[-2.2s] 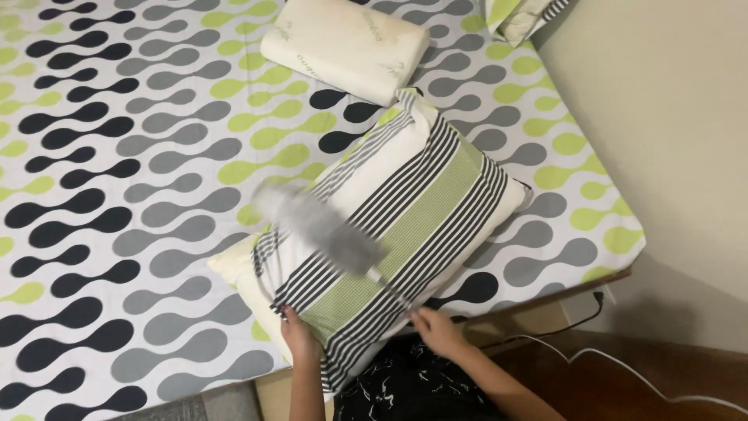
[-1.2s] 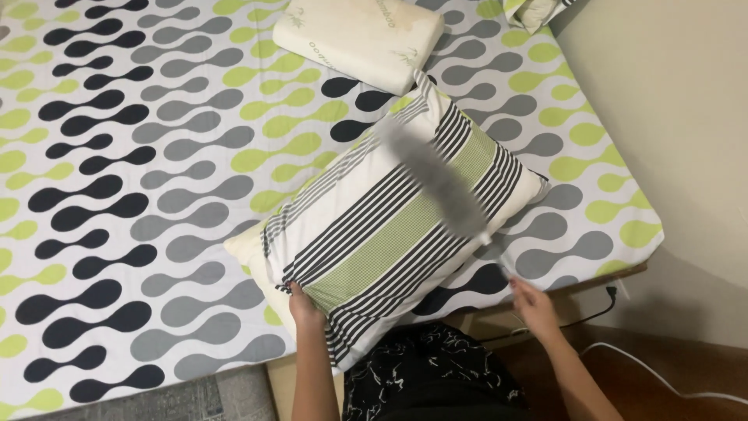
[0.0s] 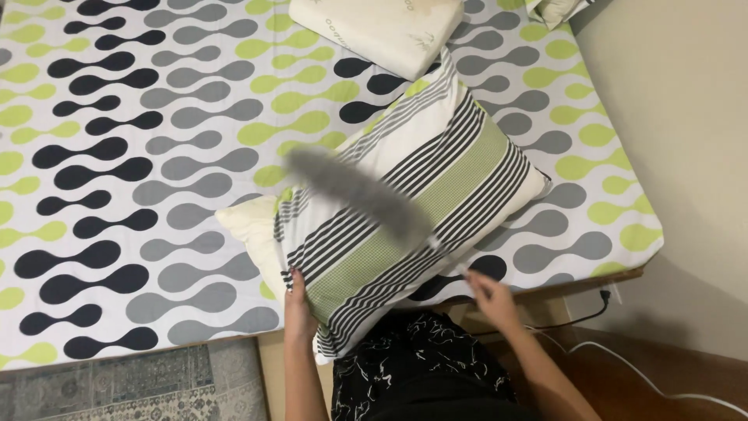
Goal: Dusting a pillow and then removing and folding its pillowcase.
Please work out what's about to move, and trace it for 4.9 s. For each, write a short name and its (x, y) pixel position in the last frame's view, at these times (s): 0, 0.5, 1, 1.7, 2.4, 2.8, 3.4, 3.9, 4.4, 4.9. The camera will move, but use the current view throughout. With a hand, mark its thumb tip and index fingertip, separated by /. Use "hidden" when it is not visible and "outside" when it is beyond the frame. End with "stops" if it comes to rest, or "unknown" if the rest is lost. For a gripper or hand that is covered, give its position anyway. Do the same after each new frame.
pillow in striped and patterned pillowcase: (392, 205) (391, 211) (384, 214) (372, 211) (374, 204) (377, 210) (372, 204) (375, 197) (378, 200) (377, 207)
gray fluffy duster: (382, 208) (382, 207) (513, 170) (456, 196) (385, 214) (444, 185) (436, 167) (287, 242) (481, 131) (280, 229)
left hand: (297, 269)/(313, 264) (284, 272)/(298, 268) (259, 252)/(274, 243) (252, 267)/(264, 260) (255, 257)/(270, 252) (260, 257)/(273, 254) (256, 257)/(268, 251) (253, 253)/(269, 246) (273, 255)/(291, 262) (233, 259)/(245, 264)
right hand: (469, 281)/(464, 278) (452, 301)/(447, 291) (528, 272)/(526, 271) (498, 295)/(495, 290) (467, 288)/(462, 285) (462, 289)/(460, 291) (472, 263)/(469, 266) (386, 300)/(388, 307) (476, 221)/(480, 205) (381, 297)/(367, 276)

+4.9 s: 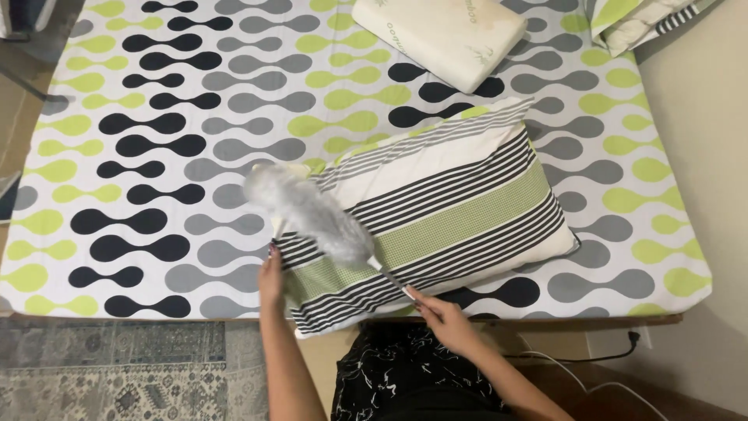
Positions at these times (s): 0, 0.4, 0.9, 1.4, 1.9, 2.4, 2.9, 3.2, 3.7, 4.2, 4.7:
pillow in striped and patterned pillowcase: (418, 219) (421, 207) (412, 212) (417, 210) (410, 213) (420, 215) (418, 205) (419, 206) (427, 197) (424, 196) (402, 24)
gray fluffy duster: (327, 228) (406, 182) (329, 252) (337, 325) (481, 161) (432, 201) (595, 146) (590, 64) (521, 39) (490, 14) outside
left hand: (274, 250)/(283, 257) (287, 277)/(296, 277) (280, 322)/(291, 323) (271, 342)/(279, 333) (277, 327)/(286, 326) (299, 253)/(295, 261) (312, 201)/(308, 209) (309, 176)/(304, 185) (325, 166)/(320, 182) (297, 149)/(308, 158) (171, 35)/(197, 39)
right hand: (419, 310)/(407, 287) (457, 282)/(451, 257) (450, 290)/(437, 280) (456, 328)/(434, 315) (494, 263)/(495, 243) (507, 285)/(502, 274) (567, 237)/(565, 247) (552, 173)/(560, 190) (494, 131)/(504, 136) (520, 111)/(532, 116) (611, 35)/(626, 49)

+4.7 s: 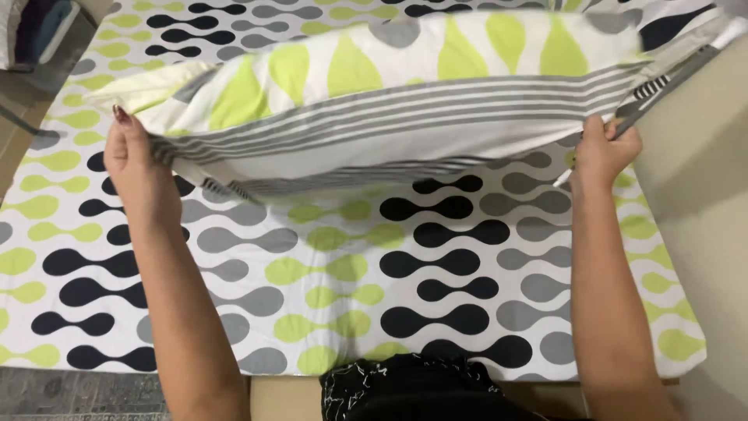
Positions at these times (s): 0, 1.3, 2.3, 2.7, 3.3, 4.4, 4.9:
pillow in striped and patterned pillowcase: (380, 105) (396, 257) (385, 262) (392, 265) (388, 259) (387, 275) (387, 260)
gray fluffy duster: (715, 41) (326, 306) (370, 315) (466, 236) (451, 220) (466, 206) (318, 319)
left hand: (121, 116)/(154, 115) (339, 342)/(346, 360) (267, 380)/(285, 374) (271, 385)/(292, 384) (275, 370)/(290, 369) (281, 370)/(290, 376) (284, 361)/(290, 364)
right hand: (591, 119)/(605, 136) (428, 373)/(427, 371) (481, 381)/(473, 376) (492, 347)/(485, 347) (515, 311)/(509, 312) (491, 301)/(484, 301) (418, 367)/(416, 358)

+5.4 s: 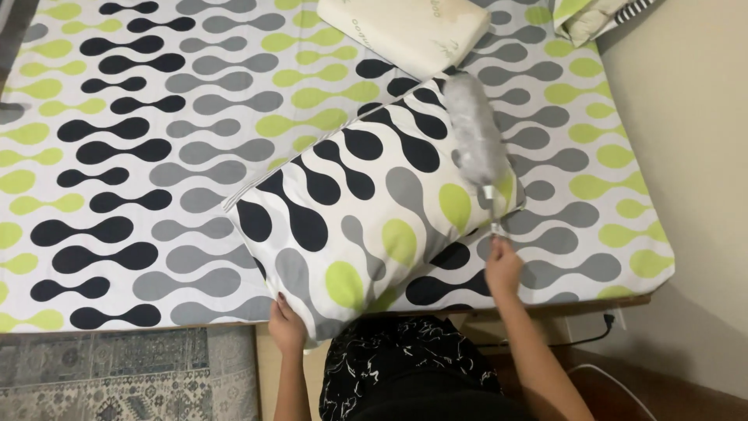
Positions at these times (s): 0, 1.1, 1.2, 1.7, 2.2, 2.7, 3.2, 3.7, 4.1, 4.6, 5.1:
pillow in striped and patterned pillowcase: (374, 205) (391, 201) (393, 197) (382, 204) (381, 218) (387, 197) (378, 174) (394, 184) (385, 218) (397, 219) (393, 223)
gray fluffy duster: (479, 146) (380, 206) (332, 242) (399, 204) (453, 164) (408, 127) (414, 150) (340, 195) (546, 182) (371, 224) (469, 152)
left hand: (282, 296)/(288, 301) (305, 296)/(313, 308) (311, 299)/(314, 303) (318, 295)/(326, 304) (341, 275)/(333, 297) (276, 223)/(289, 238) (223, 202)/(243, 190) (248, 213)/(264, 203) (317, 267)/(330, 269) (344, 255)/(348, 258) (351, 250)/(353, 246)
right hand: (496, 242)/(492, 243) (435, 301)/(431, 291) (418, 313)/(414, 303) (475, 289)/(471, 288) (498, 271)/(495, 269) (453, 273)/(448, 263) (489, 255)/(487, 248) (437, 295)/(434, 281) (543, 273)/(542, 271) (463, 301)/(456, 298) (524, 250)/(517, 248)

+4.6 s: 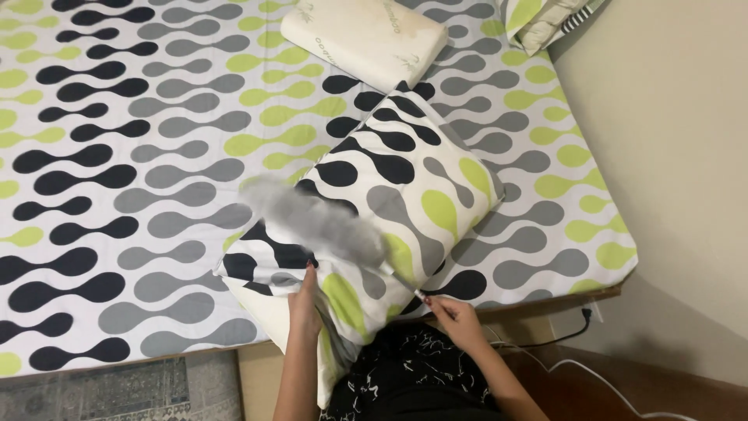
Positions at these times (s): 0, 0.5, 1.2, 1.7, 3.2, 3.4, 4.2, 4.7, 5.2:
pillow in striped and patterned pillowcase: (362, 228) (357, 232) (353, 223) (358, 227) (356, 245) (351, 238) stops
gray fluffy duster: (337, 235) (426, 157) (466, 139) (406, 181) (431, 146) (406, 163) (391, 185) (267, 327) (350, 208)
left hand: (311, 268)/(317, 271) (316, 262)/(319, 258) (300, 261)/(306, 255) (255, 258)/(270, 267) (288, 286)/(303, 305) (283, 289)/(300, 305) (281, 297)/(293, 301) (250, 339)/(264, 346) (229, 353)/(253, 352)
right hand: (432, 304)/(426, 302) (486, 249)/(480, 247) (492, 255)/(488, 249) (471, 265)/(467, 262) (475, 239)/(474, 239) (467, 235)/(469, 238) (451, 268)/(449, 267) (388, 343)/(381, 342) (405, 299)/(404, 294)

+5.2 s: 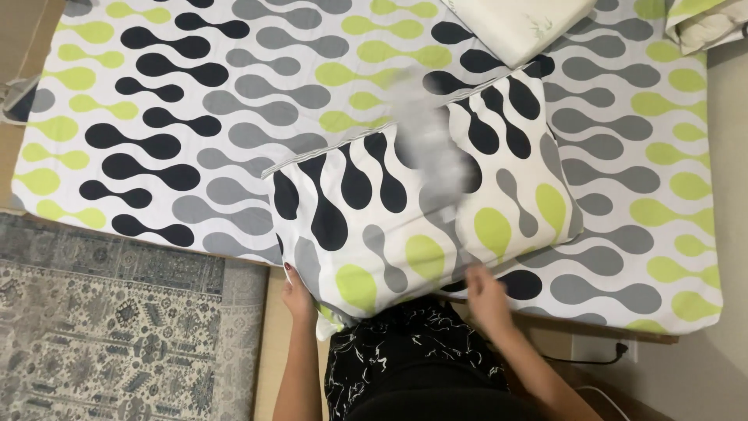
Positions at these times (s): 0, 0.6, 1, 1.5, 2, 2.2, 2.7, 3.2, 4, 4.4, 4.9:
pillow in striped and patterned pillowcase: (423, 196) (417, 204) (424, 190) (420, 202) (437, 188) (445, 188) (453, 177) (430, 174) (402, 191) (423, 203) (416, 204)
gray fluffy duster: (438, 164) (504, 132) (330, 288) (546, 154) (424, 202) (391, 209) (413, 166) (617, 182) (549, 212) (376, 208) (561, 162)
left hand: (287, 266)/(306, 272) (277, 293)/(294, 287) (279, 294)/(284, 291) (288, 275)/(290, 273) (359, 239)/(356, 263) (338, 217)/(343, 234) (298, 153)/(306, 158) (286, 146)/(289, 156) (301, 196)/(306, 202) (304, 223)/(317, 214) (298, 252)/(313, 244)
right hand: (468, 271)/(467, 266) (509, 246)/(497, 244) (442, 317)/(440, 314) (556, 274)/(547, 267) (486, 305)/(481, 295) (475, 308)/(473, 296) (490, 293)/(488, 277) (587, 287)/(580, 282) (544, 321)/(544, 314) (449, 295)/(446, 285) (536, 260)/(531, 262)

